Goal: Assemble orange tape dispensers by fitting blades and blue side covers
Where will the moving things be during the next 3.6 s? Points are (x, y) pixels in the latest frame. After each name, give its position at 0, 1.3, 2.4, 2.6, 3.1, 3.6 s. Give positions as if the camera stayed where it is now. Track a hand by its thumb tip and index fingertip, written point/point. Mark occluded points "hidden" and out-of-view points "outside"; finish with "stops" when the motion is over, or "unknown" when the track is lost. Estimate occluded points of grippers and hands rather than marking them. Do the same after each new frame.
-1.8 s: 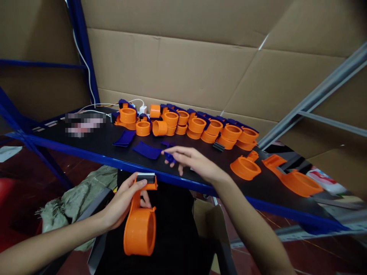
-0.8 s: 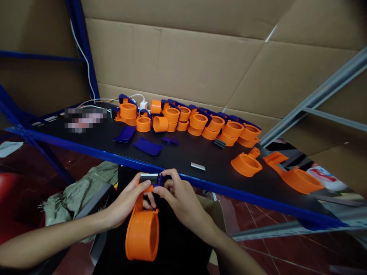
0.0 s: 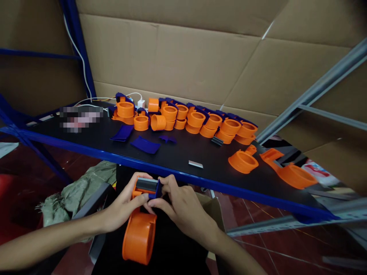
orange tape dispenser body: (140, 228) (146, 218) (139, 192) (143, 186) (152, 194) (152, 196)
small blue side cover: (157, 189) hidden (125, 172) (130, 168) (133, 178) (134, 185)
flat blue cover plate: (146, 145) (146, 145) (160, 162) (170, 166) (155, 179) (156, 182)
left hand: (149, 192)/(152, 178) (126, 168)/(151, 166) (129, 170)/(135, 155) (133, 168)/(134, 155) (140, 180)/(138, 160) (143, 190)/(138, 162)
right hand: (150, 198)/(159, 186) (154, 202)/(155, 199) (160, 170)/(156, 167) (172, 164)/(166, 155) (156, 171)/(147, 161) (157, 173)/(149, 165)

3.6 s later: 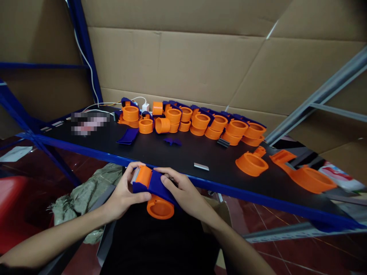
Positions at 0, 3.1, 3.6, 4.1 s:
orange tape dispenser body: (157, 199) hidden (268, 145) (268, 145)
orange tape dispenser body: (307, 176) (307, 176) (315, 175) hidden
left hand: (149, 192)/(144, 165) (162, 190)/(171, 205) (162, 191)/(170, 204) (167, 212)/(181, 199)

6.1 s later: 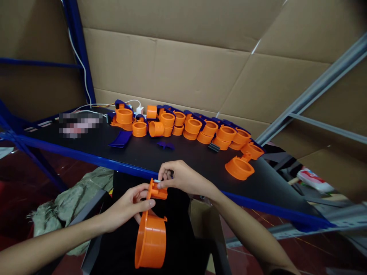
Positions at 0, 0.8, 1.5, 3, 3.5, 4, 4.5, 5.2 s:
orange tape dispenser body: (151, 231) (149, 229) (157, 227) (139, 224) (132, 227) (137, 224) (130, 229) (130, 234)
small blue side cover: (170, 146) (170, 146) (170, 146) (170, 146) (173, 148) (149, 179) (153, 185) (153, 190)
serrated metal blade: (157, 182) (157, 178) (153, 177) (143, 175) (144, 176) (140, 174) (143, 177) (144, 180)
small black roller: (213, 148) (186, 164) (155, 182) (143, 180) (144, 182) (142, 179) (144, 183) (143, 186)
left hand: (156, 201)/(162, 187) (152, 193)/(156, 181) (154, 196)/(155, 183) (143, 178)/(147, 181) (143, 180)/(145, 183) (142, 176)/(145, 181) (142, 180)/(145, 192) (147, 189)/(147, 188)
right hand: (158, 186)/(161, 183) (203, 150)/(206, 144) (162, 184)/(158, 182) (164, 189)/(153, 189) (175, 150)/(169, 145) (153, 185)/(155, 184) (151, 195)/(150, 178) (150, 203)/(153, 186)

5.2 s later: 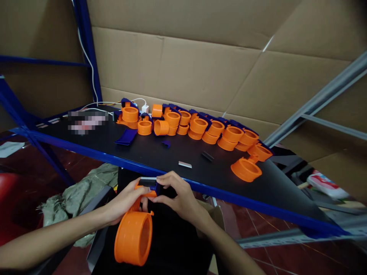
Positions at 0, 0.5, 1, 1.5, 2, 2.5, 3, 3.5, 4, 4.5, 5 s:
orange tape dispenser body: (135, 229) (147, 232) (155, 211) (135, 205) (135, 215) (143, 200) (147, 206) (147, 203) (147, 215) (148, 194) (149, 194)
small blue side cover: (158, 187) (161, 189) (151, 186) (142, 183) (133, 179) (129, 173) (133, 175) (133, 173) (133, 176) (127, 173) (128, 176)
flat blue cover plate: (127, 137) (127, 137) (127, 137) (127, 137) (125, 138) (139, 119) (155, 177) (156, 180) (156, 188) (155, 177) (154, 177)
serrated metal blade: (148, 178) (152, 180) (146, 171) (137, 158) hidden hidden hidden hidden hidden hidden hidden
left hand: (151, 186)/(152, 186) (151, 194)/(158, 180) (149, 189)/(153, 171) (123, 172)/(143, 159) (137, 190)/(149, 171) (138, 177)/(142, 159) (140, 172)/(145, 162) (139, 171)/(144, 162) (141, 175)/(145, 165) (134, 170)/(133, 158) (135, 173)/(132, 157)
right hand: (154, 200)/(158, 184) (160, 198)/(162, 187) (168, 209)/(163, 193) (145, 198)/(141, 197) (137, 140)/(124, 137) (146, 114)/(139, 107) (147, 188)/(150, 157) (151, 183)/(150, 163) (167, 173)/(167, 163) (165, 175)/(166, 172) (164, 174)/(165, 173)

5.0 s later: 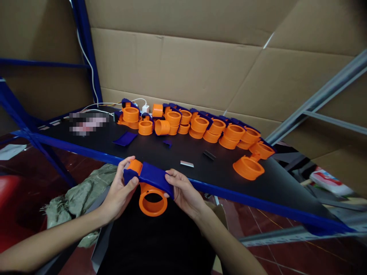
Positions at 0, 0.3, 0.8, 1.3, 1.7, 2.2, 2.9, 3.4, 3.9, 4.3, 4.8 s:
orange tape dispenser body: (151, 195) (151, 196) (143, 193) (145, 211) (148, 203) (150, 153) (146, 119) stops
orange tape dispenser body: (248, 167) (248, 167) (248, 167) (248, 167) (248, 167) (248, 167) (248, 167) (248, 167) (247, 168) (155, 198) (144, 212)
small blue side cover: (130, 176) (130, 179) (133, 207) (135, 231) hidden hidden hidden hidden hidden hidden hidden
flat blue cover plate: (157, 178) (156, 179) (159, 198) (161, 213) (163, 208) (151, 137) hidden hidden hidden hidden hidden
serrated metal blade: hidden hidden (130, 189) (135, 208) (137, 199) hidden hidden hidden hidden hidden hidden
left hand: (137, 174)/(133, 158) (140, 180)/(133, 159) (148, 209)/(142, 168) (149, 236)/(156, 190) (151, 225)/(155, 183) (124, 157)/(132, 148) (145, 174)/(151, 171) (146, 176)/(152, 177) (153, 182)/(160, 186) (148, 177)/(160, 172) (151, 180)/(153, 171)
right hand: (166, 175)/(167, 173) (166, 176)/(167, 174) (164, 189)/(161, 183) (163, 205)/(165, 196) (162, 194)/(166, 190) (157, 143)/(152, 139) (153, 109)/(156, 103) (177, 129)/(183, 128) (247, 170)/(254, 174) (164, 234)/(163, 231) (189, 167)/(185, 163)

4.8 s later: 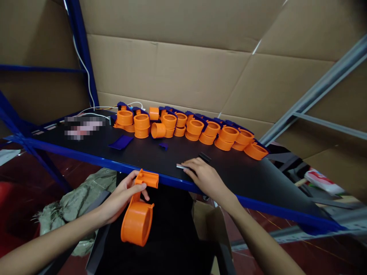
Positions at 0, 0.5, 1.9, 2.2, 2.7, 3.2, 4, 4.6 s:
orange tape dispenser body: (138, 215) (138, 220) (145, 223) (149, 223) (144, 226) (140, 227) (119, 214) (123, 218)
small blue side cover: (164, 146) (164, 146) (164, 146) (164, 146) (164, 146) (164, 146) (165, 153) (166, 157)
serrated metal blade: (181, 167) (169, 164) (150, 177) (150, 176) (148, 178) (147, 177) hidden hidden
small black roller: (205, 157) (205, 157) (189, 167) (169, 179) (148, 182) (146, 182) (132, 169) (135, 176)
left hand: (147, 183)/(149, 174) (150, 187)/(151, 179) (150, 186)/(149, 182) (151, 188)/(150, 181) (151, 188)/(150, 184) (150, 189)/(152, 185) (130, 164)/(143, 169) (136, 169)/(143, 179)
right hand: (185, 169)/(181, 165) (172, 165)/(172, 168) (194, 169)/(187, 163) (174, 182)/(166, 172) (158, 187)/(153, 182) (156, 187)/(153, 187) (170, 150)/(159, 145) (169, 160)/(161, 154)

